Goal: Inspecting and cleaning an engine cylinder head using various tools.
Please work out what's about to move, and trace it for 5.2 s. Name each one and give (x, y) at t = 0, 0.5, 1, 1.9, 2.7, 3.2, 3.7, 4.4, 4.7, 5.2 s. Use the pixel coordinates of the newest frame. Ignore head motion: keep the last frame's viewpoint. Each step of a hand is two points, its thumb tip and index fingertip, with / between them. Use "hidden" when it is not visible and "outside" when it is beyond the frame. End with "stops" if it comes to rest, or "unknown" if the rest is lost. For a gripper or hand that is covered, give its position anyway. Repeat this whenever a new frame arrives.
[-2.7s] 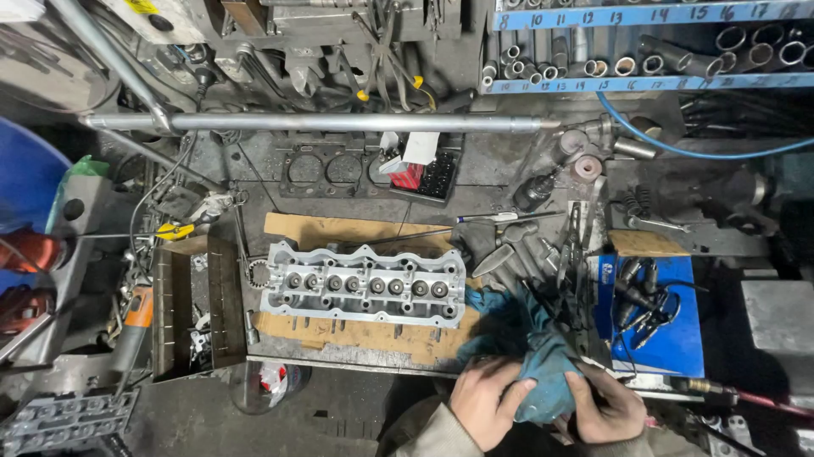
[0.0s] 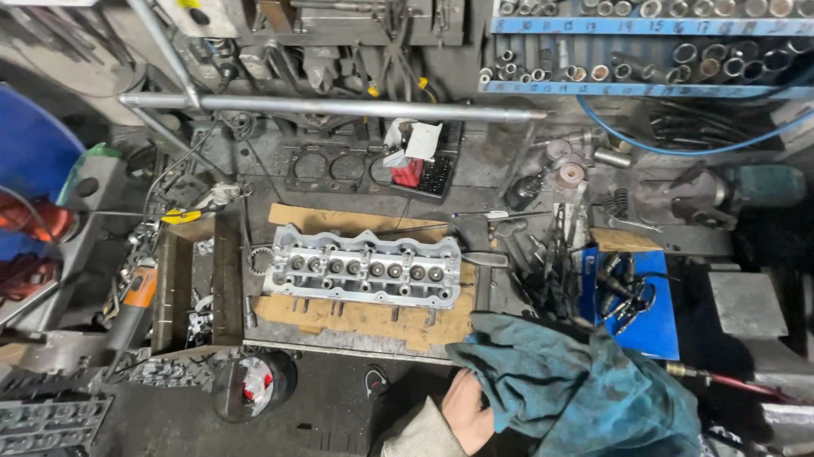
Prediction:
teal shop rag: (579, 387) (423, 376) (391, 371) (450, 409) (477, 332) (550, 319) (539, 316) stops
steel hammer: (483, 282) (483, 282) (483, 282) (483, 282) (483, 282) (472, 293) (488, 290) (598, 296) (674, 324) (808, 243)
left hand: (514, 401)/(514, 369) (463, 406)/(454, 373) (357, 389)/(381, 376) (458, 438)/(458, 422) (459, 379)/(436, 360) (474, 354)/(451, 342) (483, 361)/(463, 351) (486, 351)/(484, 344) (641, 249)/(636, 236) (685, 146)/(662, 141)

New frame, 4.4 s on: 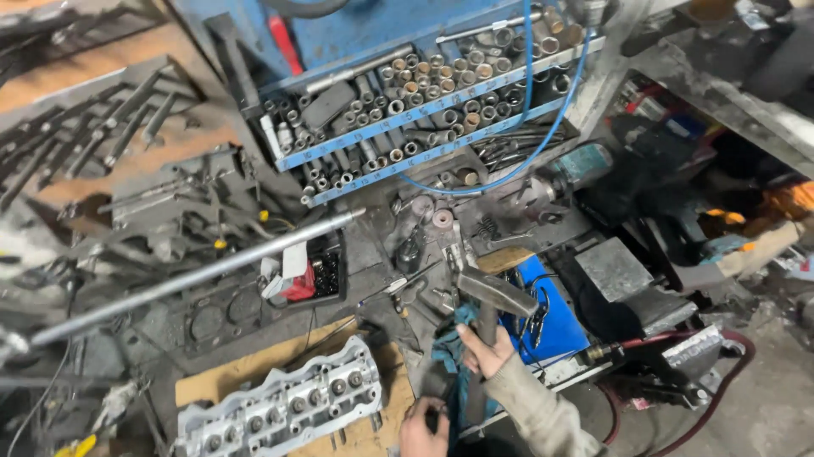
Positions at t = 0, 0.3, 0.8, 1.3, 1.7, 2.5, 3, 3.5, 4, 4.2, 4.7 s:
steel hammer: (490, 315) (561, 299) (612, 181) (614, 156) (620, 157) (439, 339) (399, 299) (382, 308) (421, 349) (420, 343) (422, 351)
aluminium cylinder head: (280, 409) (280, 409) (280, 409) (280, 409) (280, 409) (280, 409) (280, 409) (284, 417) (295, 430) stops
left hand: (440, 411)/(435, 405) (500, 257)/(492, 247) (500, 149)/(484, 152) (517, 154)/(495, 145) (524, 132)/(502, 132) outside outside outside outside outside outside
right hand: (456, 335)/(462, 338) (522, 319)/(529, 330) (575, 218)/(577, 221) (581, 197)/(587, 207) (587, 195)/(587, 203) (437, 369)/(429, 361) (394, 325)/(400, 323) (389, 341)/(396, 338) (428, 380)/(437, 367) (434, 367)/(448, 344) (258, 390)/(234, 373)

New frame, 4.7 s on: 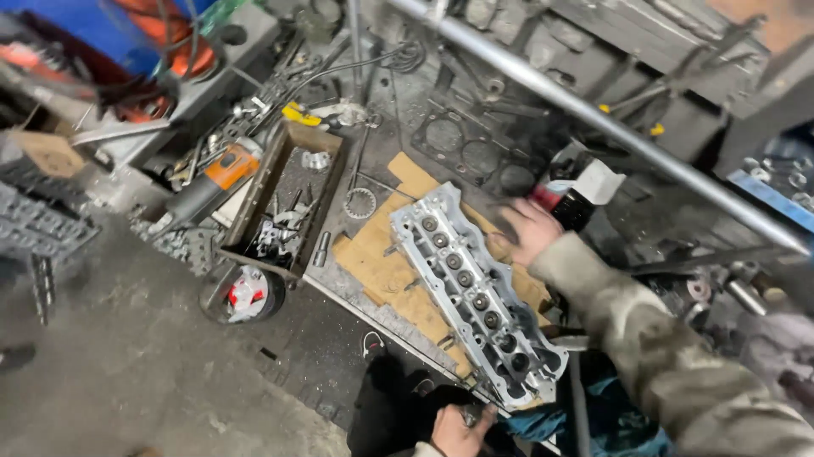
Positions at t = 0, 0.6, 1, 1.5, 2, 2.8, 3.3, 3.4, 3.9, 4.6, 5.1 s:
steel hammer: (575, 374) (575, 374) (575, 374) (575, 374) (575, 374) (575, 374) (593, 371) (594, 366) (600, 366) (462, 342) (487, 354)
aluminium cylinder head: (477, 298) (465, 306) (470, 308) (511, 327) outside (444, 416) (495, 394) (491, 404) (471, 428) outside outside
cylindrical steel driver tool: (471, 414) (496, 432) (507, 436) (422, 448) (352, 381) (362, 315) (391, 327) (386, 335) (379, 346) (410, 325) (390, 330)
left hand: (493, 409)/(484, 421) (505, 403)/(508, 419) (515, 413)/(522, 428) (437, 442)/(415, 441) (357, 391)/(350, 369) (378, 334)/(355, 325) (424, 331)/(410, 342) (424, 335)/(408, 346) (412, 353)/(400, 353) (414, 350)/(406, 331) (397, 352)/(399, 334)
right hand: (493, 241)/(496, 210) (417, 230)/(402, 212) (434, 233)/(422, 222) (574, 259)/(574, 243) outside outside (570, 413)/(613, 412) (576, 407)/(619, 410) (590, 401)/(635, 400) (447, 410)/(463, 386) (461, 428)/(489, 407)

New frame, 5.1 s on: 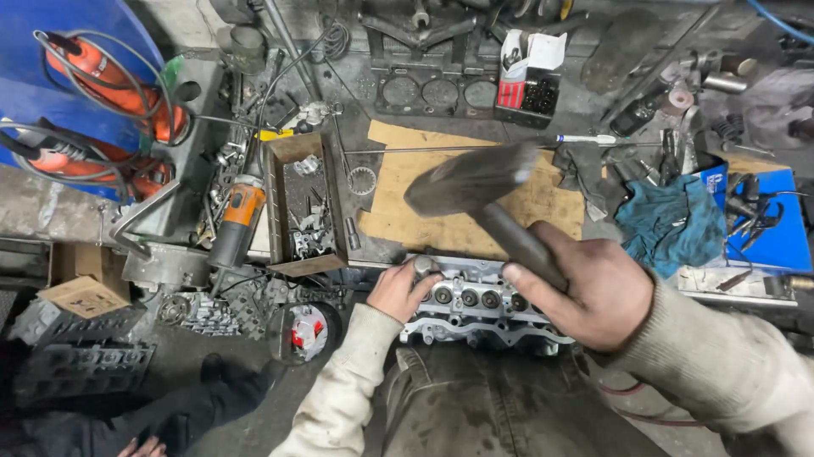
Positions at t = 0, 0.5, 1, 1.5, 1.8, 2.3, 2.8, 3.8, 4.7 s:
steel hammer: (490, 203) (491, 252) (532, 239) (510, 297) (622, 240) (654, 262) (680, 272) (643, 329) hidden
cylindrical steel driver tool: (422, 265) (448, 289) (460, 271) (486, 279) (500, 283) (528, 285) (540, 293) (581, 332) hidden
left hand: (438, 277)/(432, 265) (462, 296)/(454, 275) (479, 302)/(475, 283) (498, 302)/(498, 281) (514, 304)/(502, 272) (542, 301)/(532, 271) (551, 306)/(545, 273) (592, 338)/(582, 319) unknown
right hand: (506, 276)/(521, 254) (522, 309)/(540, 291) (554, 320)/(577, 303) (545, 350)/(556, 328) (619, 324)/(641, 297) (654, 351)/(676, 330) (674, 358)/(695, 339) (664, 398)/(682, 377) outside

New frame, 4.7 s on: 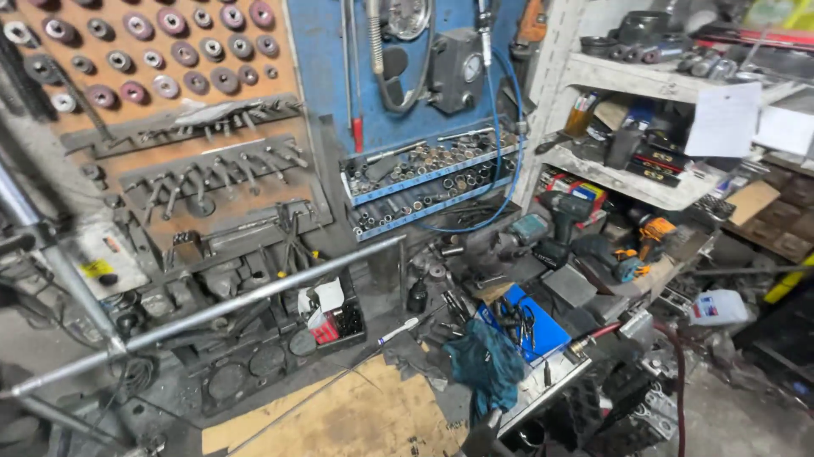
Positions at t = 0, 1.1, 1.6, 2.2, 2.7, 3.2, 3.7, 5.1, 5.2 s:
steel hammer: hidden hidden hidden hidden (415, 387) (465, 377) (450, 374) stops

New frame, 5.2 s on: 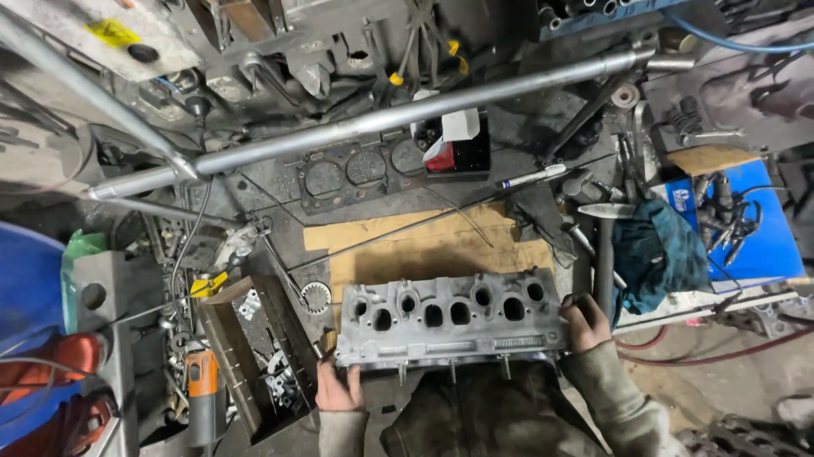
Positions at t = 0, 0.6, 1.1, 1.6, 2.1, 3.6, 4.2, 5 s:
aluminium cylinder head: (448, 320) (466, 333) (464, 336) (463, 335) (461, 326) (469, 342) (460, 331) (407, 340)
thin bent wire: (466, 220) (466, 220) (456, 204) (392, 202) (386, 204) (386, 204) (386, 204) hidden
long thin metal rod: (413, 225) (413, 225) (413, 225) (413, 225) (395, 221) (434, 176) stops
left hand: (356, 362)/(334, 354) (370, 373)/(349, 362) (368, 381)/(351, 371) (370, 395)/(350, 378) (370, 389)/(350, 374) (392, 396)/(343, 365) (389, 389)/(340, 355) (265, 424)/(246, 412)
right hand: (569, 307)/(566, 309) (621, 350)/(626, 326) (480, 221)/(486, 207) (433, 200)/(442, 183) (449, 228)/(451, 221) (560, 362)/(576, 345) (510, 428)/(511, 407) (327, 408)/(308, 392)

